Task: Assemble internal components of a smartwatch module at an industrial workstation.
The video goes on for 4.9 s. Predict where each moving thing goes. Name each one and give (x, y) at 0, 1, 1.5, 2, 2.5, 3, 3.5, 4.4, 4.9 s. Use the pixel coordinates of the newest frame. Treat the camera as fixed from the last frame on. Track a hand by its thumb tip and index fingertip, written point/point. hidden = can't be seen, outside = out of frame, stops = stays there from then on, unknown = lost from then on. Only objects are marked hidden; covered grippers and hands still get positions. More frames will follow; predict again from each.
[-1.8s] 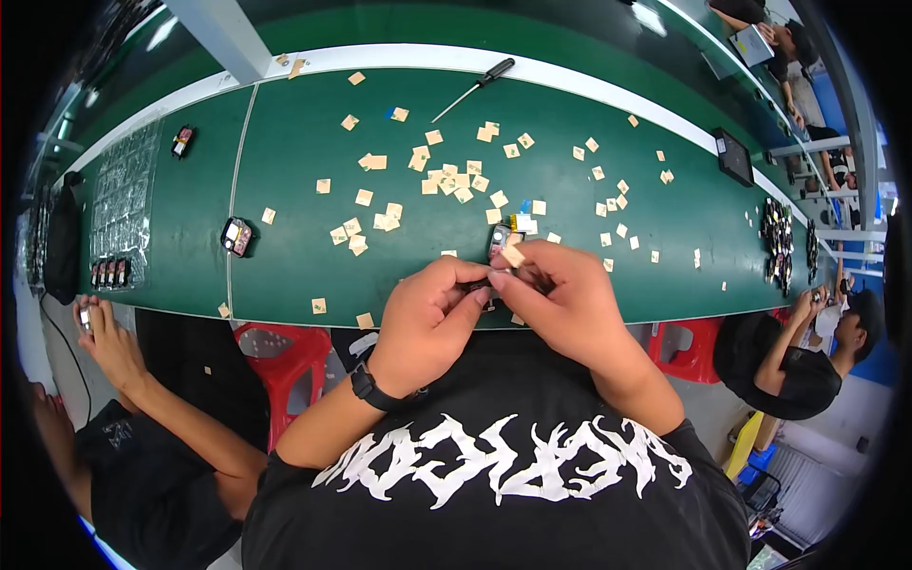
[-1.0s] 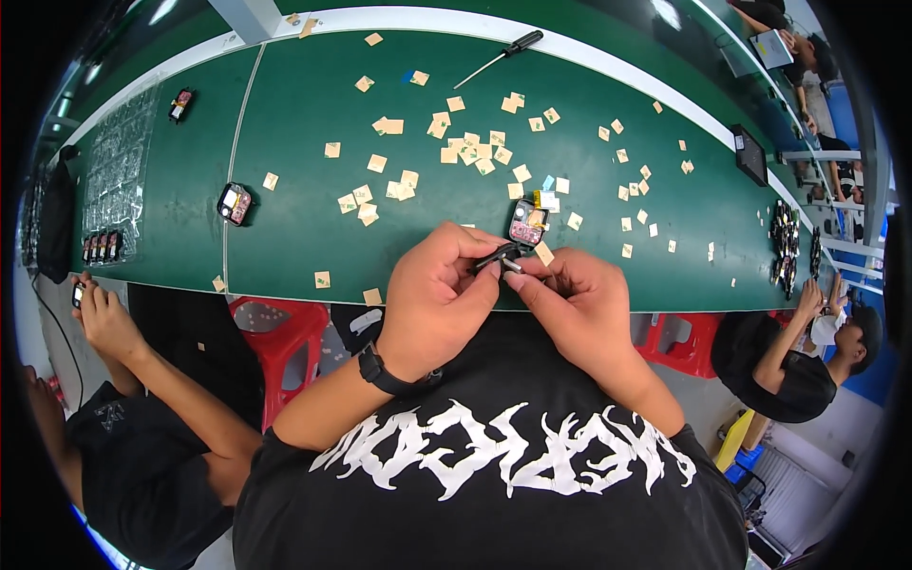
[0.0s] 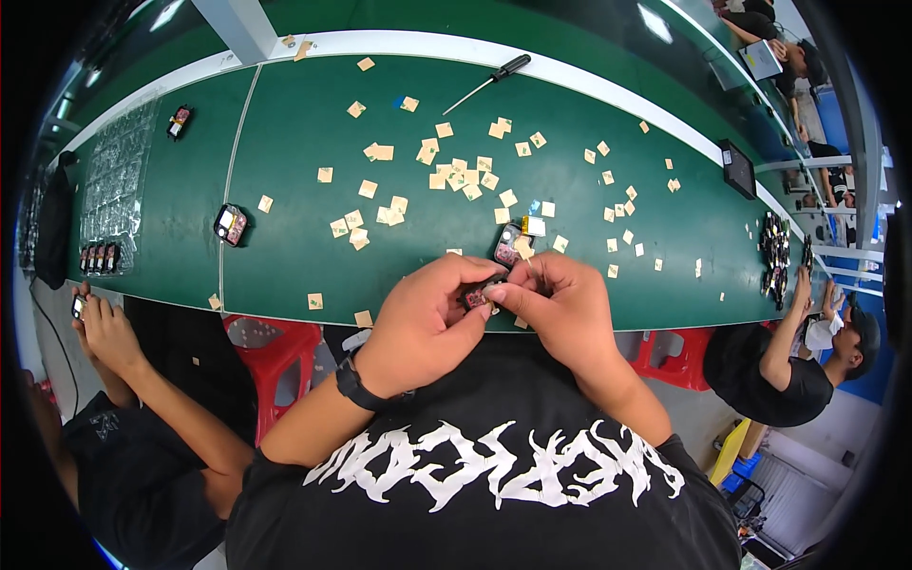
black smartwatch module: (483, 294) (479, 290) (166, 215) (176, 219) (176, 219) (176, 219) (176, 219) hidden hidden
black smartwatch module: (510, 245) (510, 245) (524, 252) (536, 257) (491, 273) (503, 288) (513, 292) (495, 283) (493, 290)
metal tweezers: hidden (543, 238) (544, 242) (562, 268) (561, 280) (561, 292) (526, 301) (509, 315) (548, 308)
left hand: (478, 303)/(491, 273) (465, 307)/(481, 264) (167, 219)/(166, 207) (156, 199)/(143, 210) (487, 289)/(497, 245) (486, 300)/(508, 260) (488, 301)/(514, 261) (488, 290)/(489, 274) (485, 291)/(485, 281)
right hand: (493, 291)/(508, 292) (517, 271)/(535, 212) (514, 268)/(535, 220) (524, 277)/(539, 227) (535, 291)/(548, 260) (558, 305)/(564, 293) (536, 313)/(545, 309) (496, 333)/(508, 302) (518, 308)/(521, 290)

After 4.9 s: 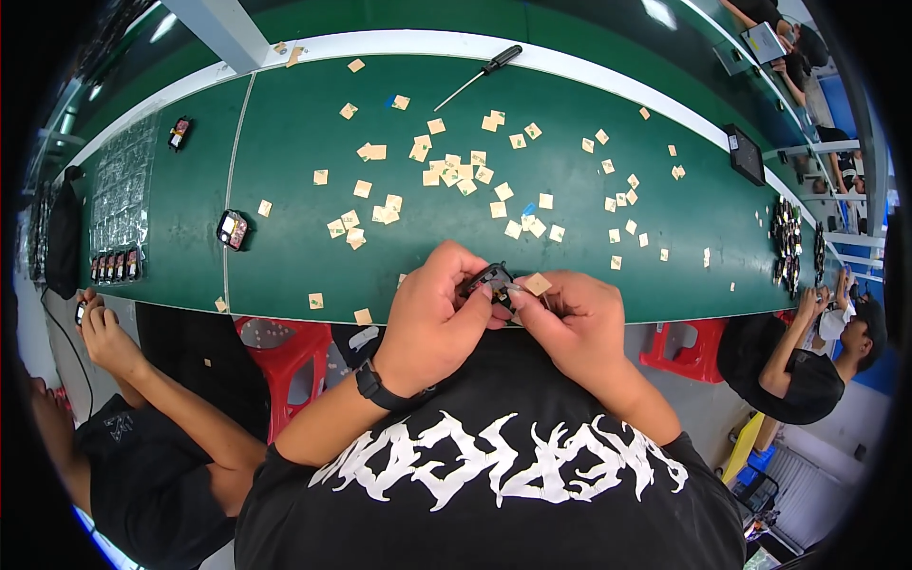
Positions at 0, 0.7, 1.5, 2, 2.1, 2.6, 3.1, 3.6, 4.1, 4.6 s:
black smartwatch module: (490, 285) (489, 288) (495, 286) (495, 284) (498, 286) (550, 331) (238, 210) (197, 213) stops
metal tweezers: (549, 302) (558, 277) hidden hidden hidden hidden hidden hidden hidden hidden
left hand: (484, 286)/(484, 276) (485, 299)/(494, 282) (488, 296)/(501, 269) (485, 295)/(497, 261) (486, 298)/(497, 261) (500, 346)/(540, 280) (244, 217)/(232, 195) (211, 212)/(179, 207) (295, 235)/(272, 210) (276, 248)/(260, 226)
right hand: (517, 302)/(520, 285) (507, 284)/(515, 279) (505, 288)/(508, 296) (503, 286)/(507, 296) (505, 286)/(507, 295) (552, 315)/(542, 306) (690, 273)/(672, 276) (735, 284)/(705, 315) (762, 275)/(777, 269) (774, 246)/(773, 215)

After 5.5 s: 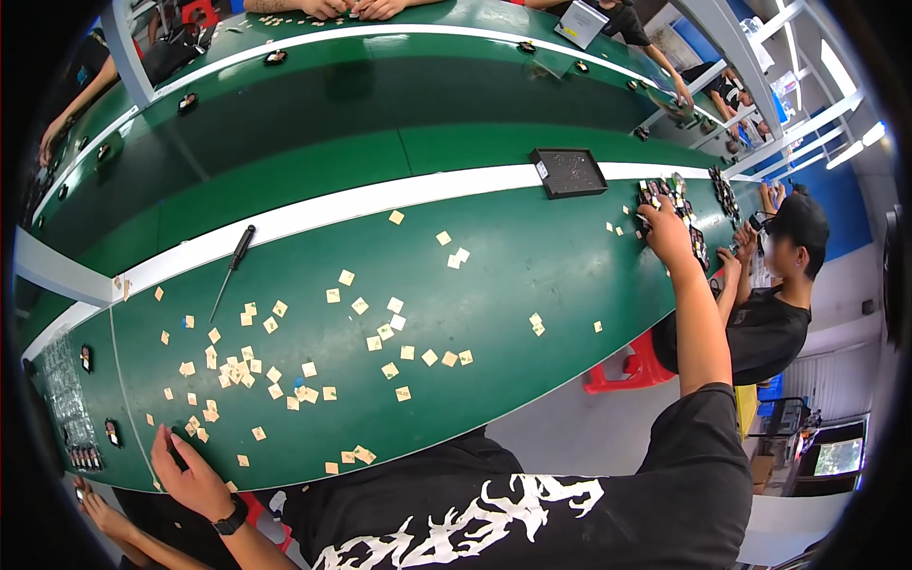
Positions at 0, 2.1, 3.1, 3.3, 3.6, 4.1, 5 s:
black smartwatch module: hidden (324, 429) (330, 433) (328, 435) (334, 436) (330, 434) (303, 474)
metal tweezers: hidden hidden (425, 360) (431, 365) hidden hidden (374, 434)
left hand: (172, 442)/(159, 427) (297, 426)/(319, 400) (308, 434)/(333, 403) (305, 439)/(327, 408) (311, 436)/(332, 409) (305, 436)/(328, 407) (301, 496)/(309, 442)
right hand: (654, 231)/(643, 211) (663, 221)/(668, 213) (434, 342)/(400, 323) (447, 346)/(415, 324) (635, 258)/(642, 245) (656, 242)/(660, 232) (367, 388)/(348, 385)

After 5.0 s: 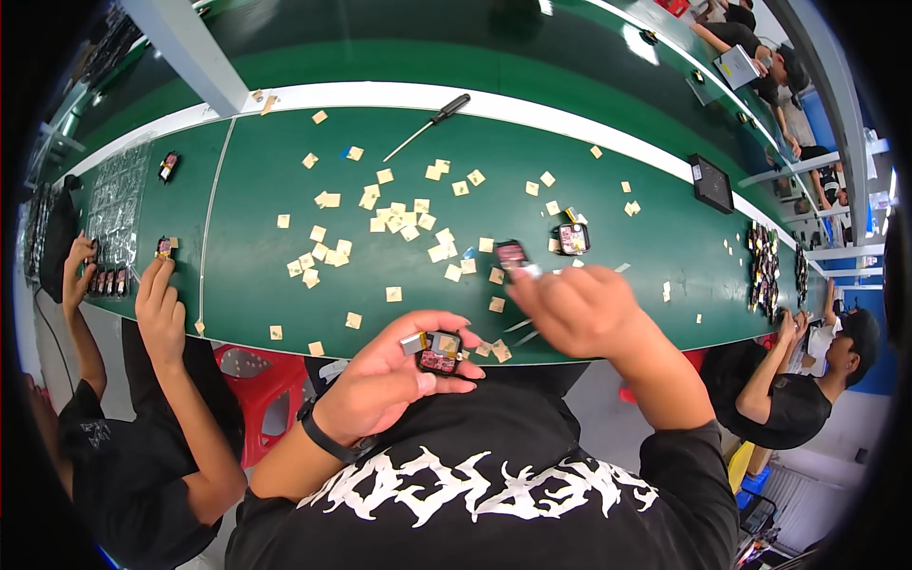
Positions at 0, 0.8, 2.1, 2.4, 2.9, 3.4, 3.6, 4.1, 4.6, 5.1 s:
black smartwatch module: (440, 352) (372, 323) (396, 327) (397, 328) (391, 321) (388, 320) (389, 321) (387, 322) (380, 334) (378, 336)
black smartwatch module: (512, 258) (441, 244) stops
metal tweezers: (526, 332) (428, 329) (445, 317) (451, 325) (447, 321) (442, 317) (443, 316) (442, 316) (432, 308) (497, 272)
left hand: (431, 376)/(458, 320) (379, 332)/(388, 284) (390, 339)/(409, 304) (388, 336)/(409, 301) (389, 338)/(405, 291) (386, 337)/(398, 286) (385, 336)/(398, 286) (384, 337)/(397, 288) (380, 349)/(397, 302) (382, 343)/(391, 299)
right hand: (533, 285)/(527, 273) (441, 341)/(428, 314) (424, 337)/(432, 330) (419, 342)/(427, 339) (409, 334)/(407, 326) (407, 325)/(410, 318) (412, 321)/(412, 313) (401, 323)/(416, 329) (394, 333)/(428, 333) (455, 281)/(482, 252)

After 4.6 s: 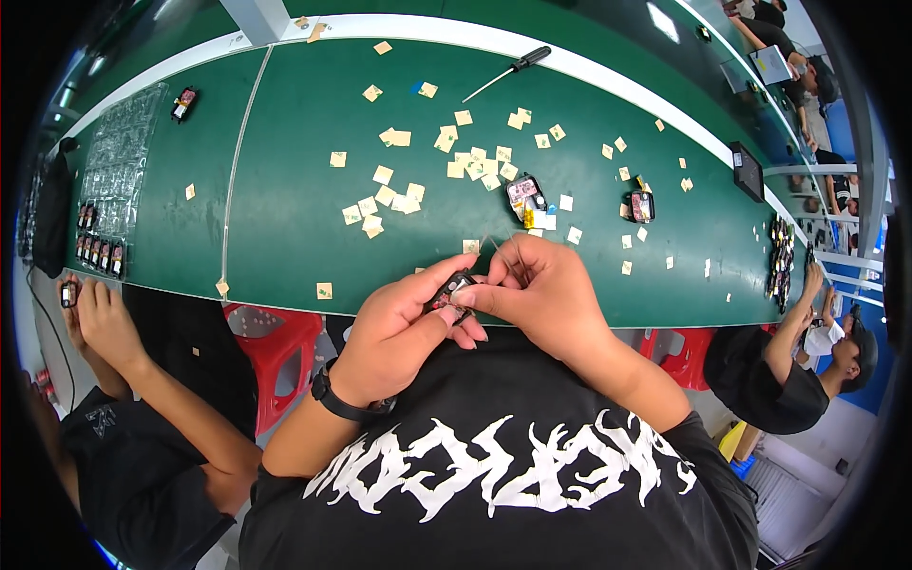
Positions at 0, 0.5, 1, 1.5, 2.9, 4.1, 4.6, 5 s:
black smartwatch module: (455, 292) (456, 295) (443, 321) (185, 214) (201, 214) stops
black smartwatch module: (526, 197) (526, 197) (535, 214) (523, 280) (480, 280) (486, 277) (486, 278) (478, 278)
metal tweezers: (510, 265) (576, 231) hidden hidden (561, 297) (554, 283) (511, 285) (502, 285)
left hand: (452, 308)/(469, 256) (457, 301)/(463, 253) (428, 343)/(443, 263) (186, 214)/(179, 200) (477, 296)/(477, 263) (476, 289)/(482, 263) (476, 289)/(483, 264) (467, 290)/(476, 266)
right hand: (467, 290)/(503, 292) (533, 237)/(560, 210) (529, 235)/(553, 199) (517, 302)/(534, 251) (538, 302)/(549, 298) (547, 296)/(565, 288) (527, 297)/(535, 293) (519, 301)/(528, 296)

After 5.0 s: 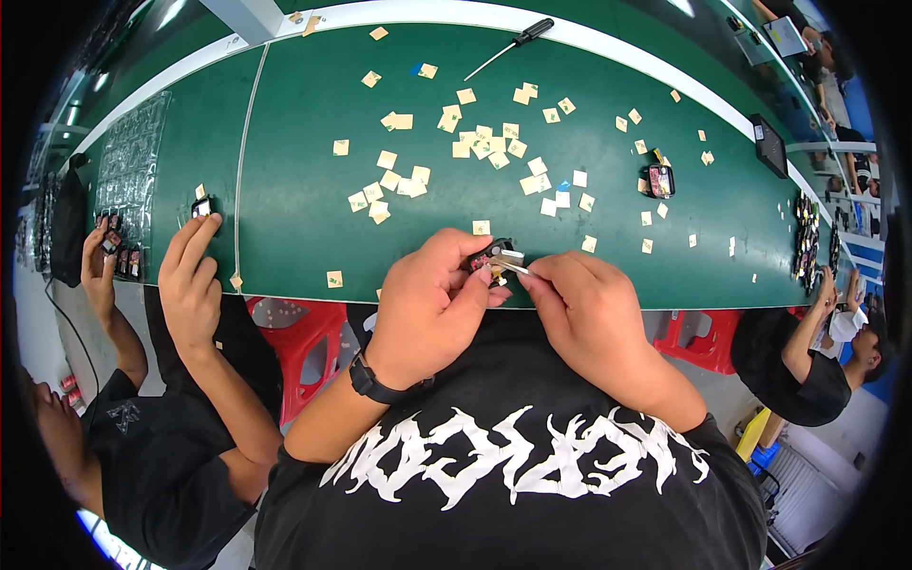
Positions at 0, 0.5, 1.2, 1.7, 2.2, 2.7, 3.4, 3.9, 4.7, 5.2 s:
black smartwatch module: (660, 181) (660, 181) (660, 181) (660, 181) (660, 181) (660, 181) (660, 181) (660, 181) (655, 178) (633, 195)
black smartwatch module: (489, 261) (489, 260) (484, 255) (490, 258) (489, 254) (485, 258) (485, 263) (513, 298) (187, 206) (185, 201)
metal tweezers: (514, 266) (518, 271) (518, 268) (532, 262) (547, 256) (551, 239) hidden hidden hidden hidden
left hand: (479, 273)/(488, 248) (486, 269)/(487, 247) (474, 267)/(485, 242) (483, 267)/(484, 246) (482, 265)/(482, 245) (477, 276)/(482, 251) (485, 272)/(495, 249) (490, 322)/(517, 266) (182, 214)/(182, 211) (285, 193)/(263, 157)
right hand: (533, 283)/(542, 278) (536, 287)/(545, 283) (527, 282)/(537, 273) (521, 265)/(522, 261) (508, 262)/(506, 256) (501, 254)/(519, 241) (504, 263)/(507, 264) (530, 289)/(534, 288) (642, 189)/(676, 176) (617, 217)/(644, 186)

